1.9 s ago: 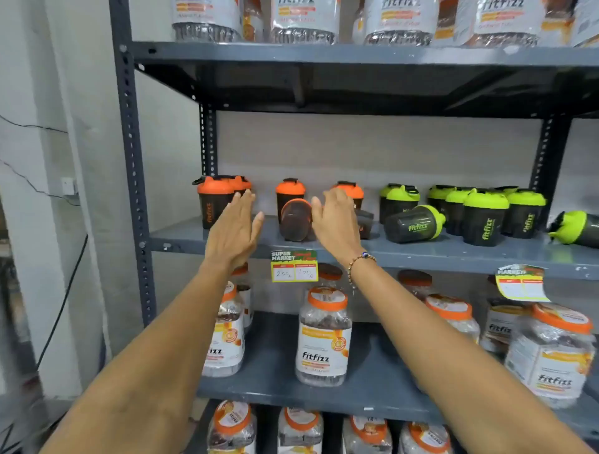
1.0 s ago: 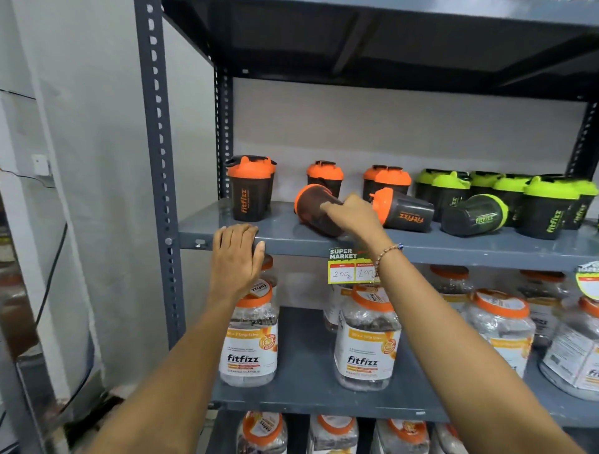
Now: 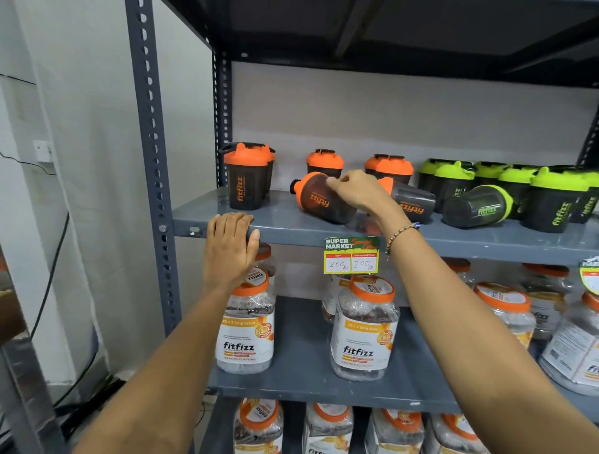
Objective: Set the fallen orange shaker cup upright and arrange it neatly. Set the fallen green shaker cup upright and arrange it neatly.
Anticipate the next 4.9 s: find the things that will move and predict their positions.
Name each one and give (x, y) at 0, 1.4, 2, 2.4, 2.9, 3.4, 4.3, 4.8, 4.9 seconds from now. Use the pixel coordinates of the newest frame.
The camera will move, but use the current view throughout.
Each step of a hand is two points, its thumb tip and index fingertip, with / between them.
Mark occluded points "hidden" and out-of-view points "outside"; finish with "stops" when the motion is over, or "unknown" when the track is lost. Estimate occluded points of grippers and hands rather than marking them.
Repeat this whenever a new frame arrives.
orange-lidded black shaker cup: (323, 198) (314, 184) stops
orange-lidded black shaker cup: (412, 202) (412, 202) (388, 199) (385, 199) (383, 176) (385, 189) stops
green-lidded black shaker cup: (477, 207) (477, 207) (477, 207) (477, 207) (477, 207) (477, 207) (464, 210) (467, 208) (469, 210)
left hand: (254, 231)/(246, 221) (254, 225)/(253, 221) (357, 235)/(348, 229) (357, 236)/(347, 228) (355, 239)/(346, 227) (356, 240)/(345, 230) (443, 242)/(428, 239) stops
right hand: (332, 180)/(338, 193) (317, 212)/(330, 191) (427, 219)/(425, 187) (422, 217)/(418, 197) (386, 210)/(387, 202) (383, 223)/(385, 213) (476, 193)/(507, 201) (496, 212)/(504, 191) (497, 215)/(498, 203)

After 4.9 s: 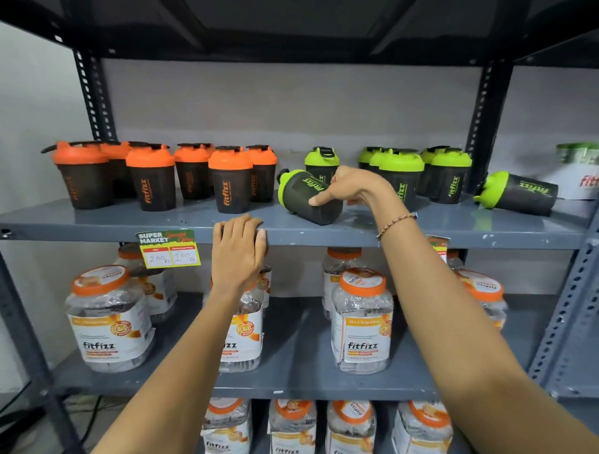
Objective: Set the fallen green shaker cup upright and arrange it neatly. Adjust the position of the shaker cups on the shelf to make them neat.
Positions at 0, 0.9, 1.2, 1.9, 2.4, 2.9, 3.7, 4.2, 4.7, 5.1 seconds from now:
green-lidded black shaker cup: (310, 197) (335, 179) stops
green-lidded black shaker cup: (518, 193) (518, 193) (518, 193) (518, 193) (485, 192) (478, 192) (466, 181) (468, 183) (465, 184) (460, 182)
left hand: (258, 229)/(256, 225) (258, 232)/(254, 223) (258, 232)/(254, 223) (355, 233)/(347, 227) (390, 231)/(377, 226) (391, 230)/(376, 225) (393, 233)/(378, 226) (391, 214)/(381, 221) (427, 202)/(376, 185) (424, 208)/(384, 192)
right hand: (308, 200)/(327, 188) (319, 209)/(339, 205) (320, 209)/(338, 205) (444, 181)/(432, 175) (545, 203)/(555, 181) (538, 215)/(544, 191) (480, 215)/(487, 202) (476, 215)/(485, 201) (464, 201)/(497, 188) (460, 209)/(486, 191)

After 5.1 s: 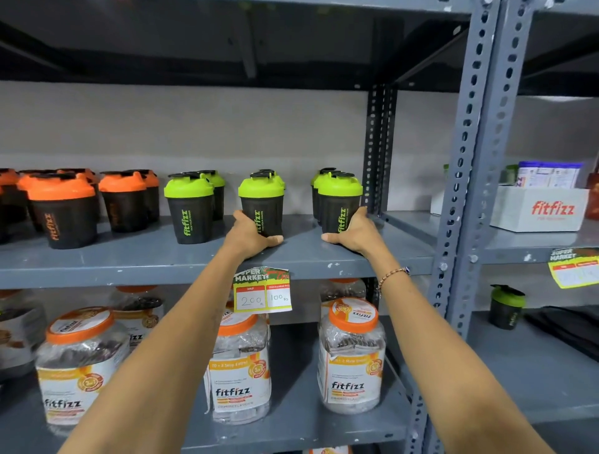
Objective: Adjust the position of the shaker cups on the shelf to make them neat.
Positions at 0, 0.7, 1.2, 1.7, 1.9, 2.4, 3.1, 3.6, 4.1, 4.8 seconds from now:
orange-lidded black shaker cup: (66, 211) (66, 211) (66, 211) (66, 211) (66, 211) (66, 211) (66, 211) (71, 206) (81, 208) (80, 208)
green-lidded black shaker cup: (190, 209) (190, 209) (192, 205) (183, 206) (183, 204) (173, 205) (168, 210) (168, 208) (166, 208) (152, 208)
left hand: (282, 235)/(246, 219) (281, 236)/(247, 222) (215, 222)/(158, 199) (195, 236)/(162, 223) (195, 236)/(162, 223) (189, 236)/(155, 221) (112, 212)/(54, 194) (82, 234)/(48, 224) (87, 239)/(59, 226) (69, 223)/(43, 212)
right hand: (322, 235)/(354, 214) (321, 236)/(359, 216) (253, 212)/(298, 198) (246, 235)/(289, 214) (248, 235)/(289, 214) (243, 236)/(283, 216) (163, 224)/(208, 206) (149, 237)/(206, 211) (150, 241)/(197, 221) (142, 242)/(187, 217)

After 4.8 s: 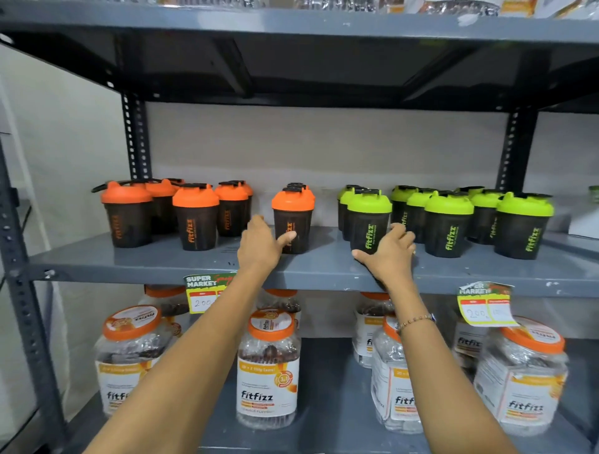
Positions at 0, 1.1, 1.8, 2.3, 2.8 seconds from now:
orange-lidded black shaker cup: (197, 216) (209, 213) (202, 215) (212, 215) (208, 214)
green-lidded black shaker cup: (369, 221) (354, 223) stops
left hand: (294, 231)/(262, 221) (223, 238)/(195, 221) (150, 225)/(80, 208) (141, 239)/(111, 229) (139, 237)/(99, 224)
right hand: (355, 252)/(392, 230) (276, 246)/(306, 232) (216, 237)/(241, 225) (197, 245)/(232, 229) (203, 239)/(243, 227)

